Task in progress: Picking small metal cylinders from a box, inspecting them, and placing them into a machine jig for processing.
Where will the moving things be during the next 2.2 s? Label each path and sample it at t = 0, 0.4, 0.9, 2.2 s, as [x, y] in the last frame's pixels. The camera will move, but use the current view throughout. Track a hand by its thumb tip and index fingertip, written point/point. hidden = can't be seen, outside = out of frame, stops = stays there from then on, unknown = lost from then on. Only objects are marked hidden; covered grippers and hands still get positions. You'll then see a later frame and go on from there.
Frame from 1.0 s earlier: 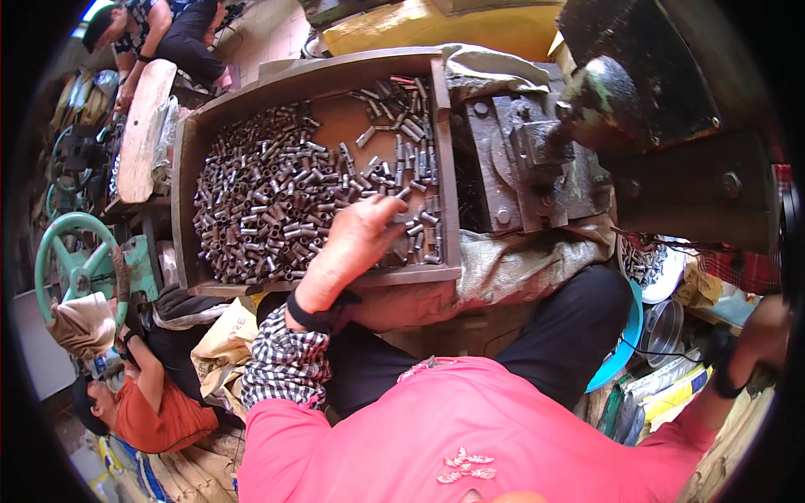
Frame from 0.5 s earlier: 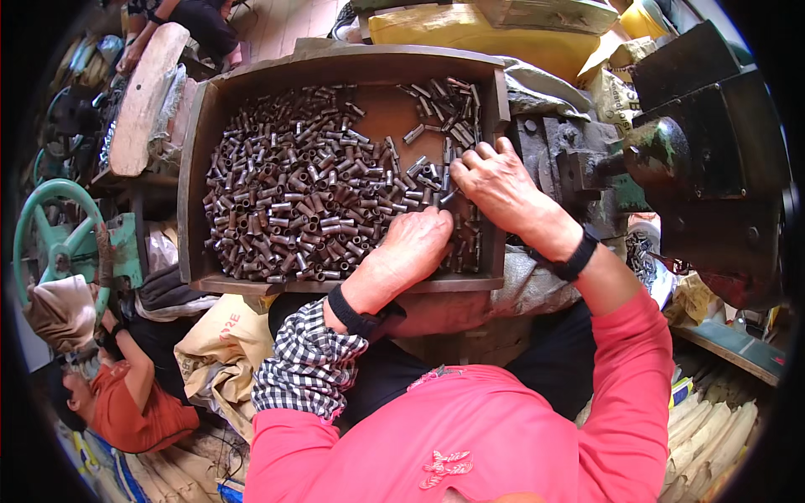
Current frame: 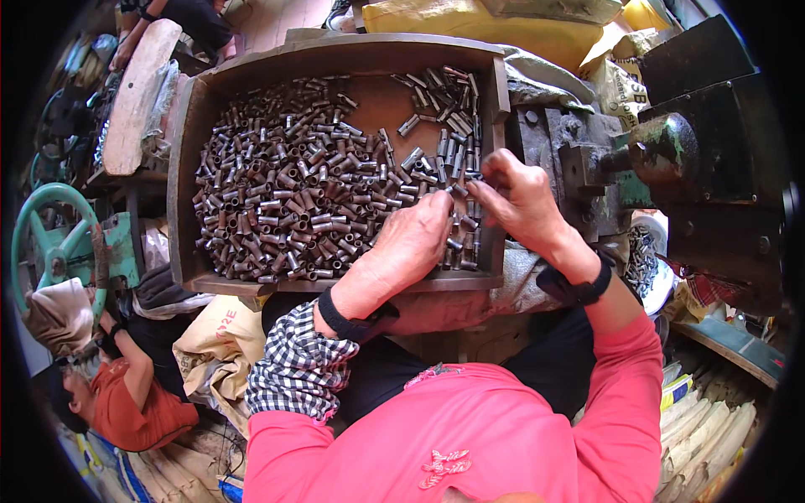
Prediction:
small dark metal cylinder: [460, 190] [480, 210] [477, 216] hidden
small shiny metal cylinder: [448, 190] [461, 206] [466, 213] hidden
left hand: [447, 222]/[440, 213] [457, 211]/[462, 201] [458, 212]/[468, 205] [423, 210]/[431, 192]
right hand: [476, 188]/[490, 183] [489, 216]/[483, 213] [490, 219]/[485, 217] [460, 179]/[456, 173]

